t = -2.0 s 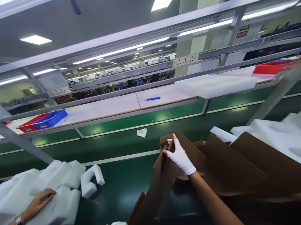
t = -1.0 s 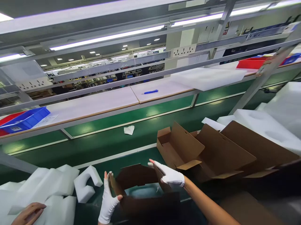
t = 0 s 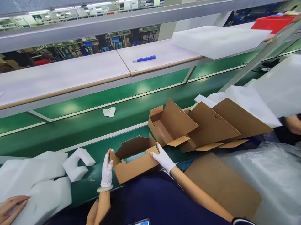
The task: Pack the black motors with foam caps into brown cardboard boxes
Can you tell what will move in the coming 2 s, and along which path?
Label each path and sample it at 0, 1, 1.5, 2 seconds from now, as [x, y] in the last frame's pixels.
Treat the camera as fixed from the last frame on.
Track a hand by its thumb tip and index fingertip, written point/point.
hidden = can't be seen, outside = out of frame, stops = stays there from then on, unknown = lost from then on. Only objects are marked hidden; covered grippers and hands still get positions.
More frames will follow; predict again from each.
brown cardboard box: [134, 161] [141, 160] [140, 163] [143, 159]
left hand: [111, 158]/[109, 148] [129, 163]/[132, 155] [133, 156]/[130, 144] [25, 199]/[27, 199]
right hand: [150, 149]/[156, 139] [154, 144]/[152, 141] [145, 154]/[143, 139] [158, 150]/[157, 147]

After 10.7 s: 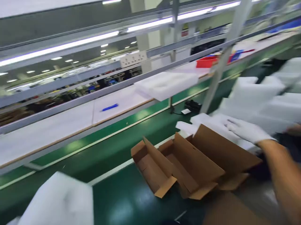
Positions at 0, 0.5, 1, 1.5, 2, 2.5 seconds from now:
white foam cap block: hidden [76, 208] [97, 211] [110, 205] [121, 196] [121, 197]

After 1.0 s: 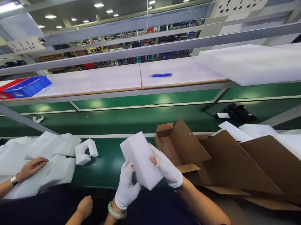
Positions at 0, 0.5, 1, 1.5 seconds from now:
white foam cap block: [141, 160] [149, 161] [160, 160] [163, 161]
left hand: [136, 173]/[138, 165] [141, 175]/[147, 169] [148, 173]/[156, 165] [151, 176]/[160, 166]
right hand: [149, 154]/[140, 142] [157, 151]/[149, 149] [173, 152]/[162, 148] [182, 156]/[166, 149]

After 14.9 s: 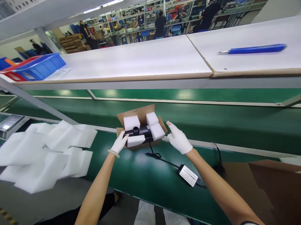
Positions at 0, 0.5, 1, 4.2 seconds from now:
brown cardboard box: [140, 130] [139, 128] [141, 134] [143, 165]
white foam cap block: [155, 126] [152, 125] [153, 132] hidden
U-shaped white foam cap: [133, 128] [132, 129] [131, 140] [130, 169]
black motor: [140, 133] [142, 133] [143, 142] [146, 170]
power adapter with cable: [188, 176] [188, 176] [188, 176] [142, 211]
left hand: [126, 133]/[125, 129] [133, 136]/[132, 129] [138, 151]/[135, 146] [148, 217]/[149, 197]
right hand: [167, 133]/[162, 123] [152, 131]/[148, 128] [152, 142]/[150, 138] [144, 165]/[136, 155]

